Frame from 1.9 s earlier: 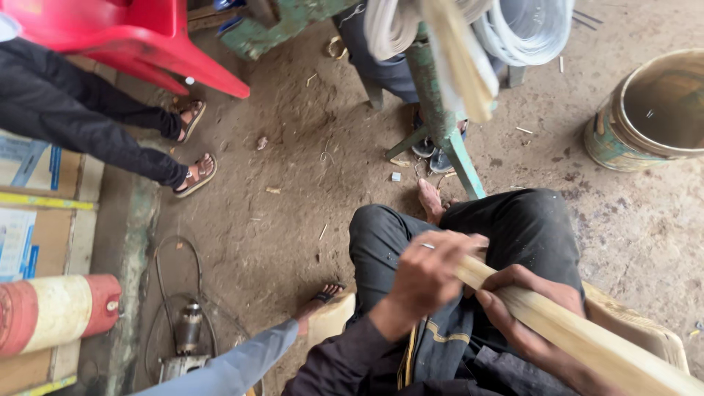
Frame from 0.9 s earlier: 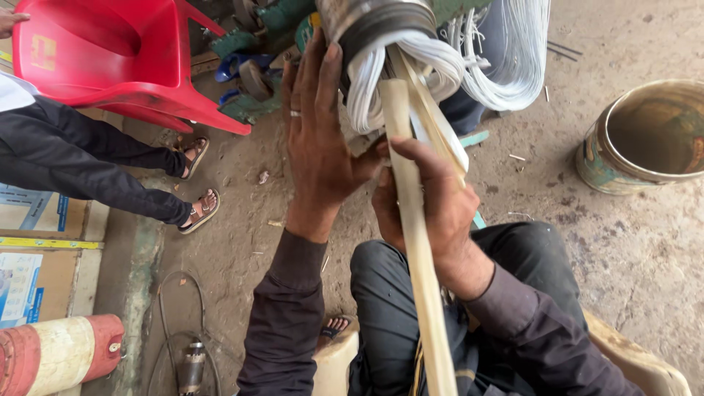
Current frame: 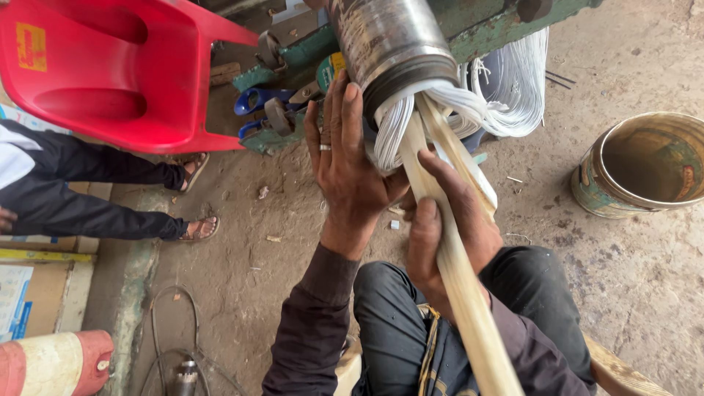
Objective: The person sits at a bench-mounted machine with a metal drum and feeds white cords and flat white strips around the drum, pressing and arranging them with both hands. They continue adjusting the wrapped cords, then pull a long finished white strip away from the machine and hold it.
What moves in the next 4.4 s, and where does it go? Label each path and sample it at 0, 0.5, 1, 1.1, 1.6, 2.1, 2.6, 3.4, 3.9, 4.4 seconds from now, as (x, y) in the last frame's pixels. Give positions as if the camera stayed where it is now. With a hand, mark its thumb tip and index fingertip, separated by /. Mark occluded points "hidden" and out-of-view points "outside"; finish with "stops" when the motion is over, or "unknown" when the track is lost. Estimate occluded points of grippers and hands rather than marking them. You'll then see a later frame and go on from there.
long cream folded strip: (459, 270) (455, 279) (429, 256) (425, 235) (437, 280) (427, 245) (414, 202) (378, 196) stops
cream folded strip with flared end: (458, 156) (458, 156) (458, 156) (458, 156) (458, 156) (458, 156) (458, 156) (458, 156) (458, 156) (448, 190)
left hand: (424, 157)/(353, 94) (409, 122)/(360, 77) (429, 131)/(384, 87) (425, 137)/(372, 89) (418, 137)/(363, 81) (420, 137)/(355, 84) (406, 137)/(340, 96) (411, 147)/(337, 92) (391, 127)/(337, 82) (395, 131)/(347, 78)
right hand: (427, 193)/(432, 152) (407, 174)/(417, 136) (381, 239)/(406, 181) (395, 233)/(419, 178) (420, 260)/(463, 215) (421, 279)/(452, 254) (420, 260)/(439, 245) (440, 219)/(476, 194) (467, 249)/(472, 238) (458, 252)/(482, 231)

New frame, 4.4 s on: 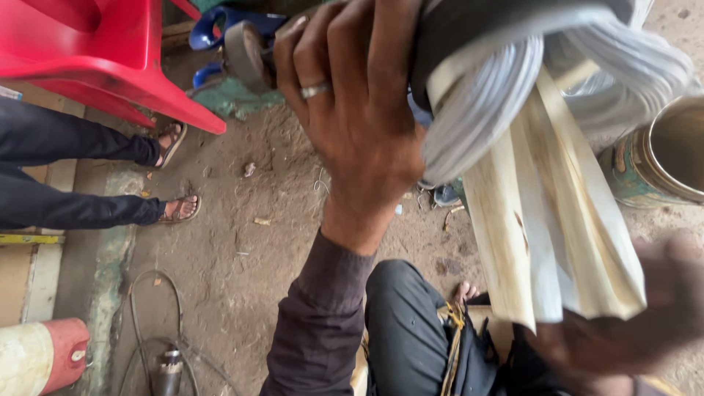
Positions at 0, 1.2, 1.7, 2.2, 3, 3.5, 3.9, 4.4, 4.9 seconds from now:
cream folded strip with flared end: (583, 204) (570, 239) (529, 277) stops
left hand: (470, 95)/outside (484, 73)/outside (503, 90)/outside (497, 46)/outside (448, 49)/outside (477, 63)/outside (451, 74)/outside (440, 48)/outside (448, 43)/outside
right hand: (528, 276)/(569, 249) (634, 256)/(656, 212) unknown

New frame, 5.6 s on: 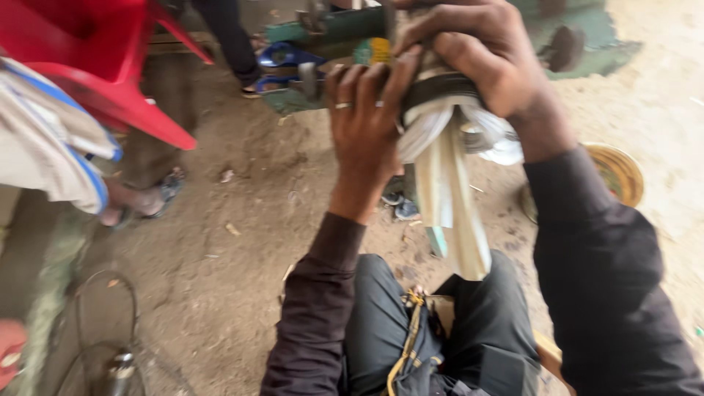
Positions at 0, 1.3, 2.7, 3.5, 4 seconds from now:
right hand: (451, 50)/(410, 40) (446, 46)/(409, 44) (445, 47)/(408, 45) (452, 44)/(416, 33) (468, 48)/(427, 38)

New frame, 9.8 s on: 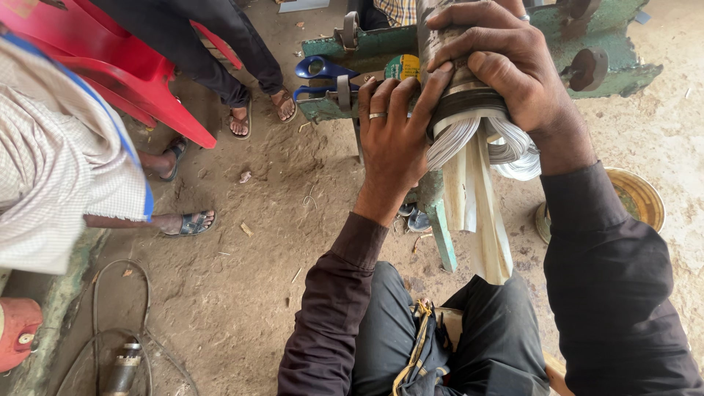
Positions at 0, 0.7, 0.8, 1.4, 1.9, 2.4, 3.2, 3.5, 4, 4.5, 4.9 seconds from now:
left hand: (456, 113)/(442, 70) (457, 111)/(444, 69) (455, 111)/(443, 70) (457, 113)/(444, 73) (450, 109)/(442, 67) (452, 108)/(441, 67) (460, 107)/(439, 58) (466, 112)/(438, 56) stops
right hand: (477, 68)/(438, 59) (479, 68)/(439, 59) (480, 68)/(440, 59) (483, 68)/(442, 60) (474, 66)/(439, 54) (482, 72)/(448, 57) (479, 63)/(441, 51) stops

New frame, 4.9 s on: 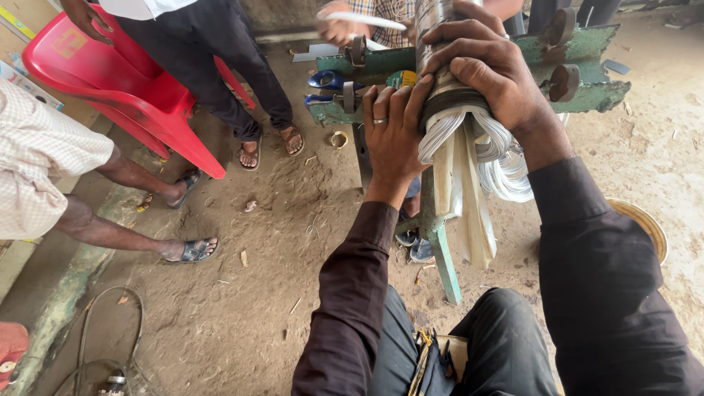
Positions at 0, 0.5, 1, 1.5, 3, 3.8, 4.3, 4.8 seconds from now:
left hand: (452, 117)/(424, 74) (451, 117)/(423, 73) (453, 118)/(412, 73) (454, 118)/(420, 74) (449, 119)/(408, 72) (450, 119)/(413, 73) stops

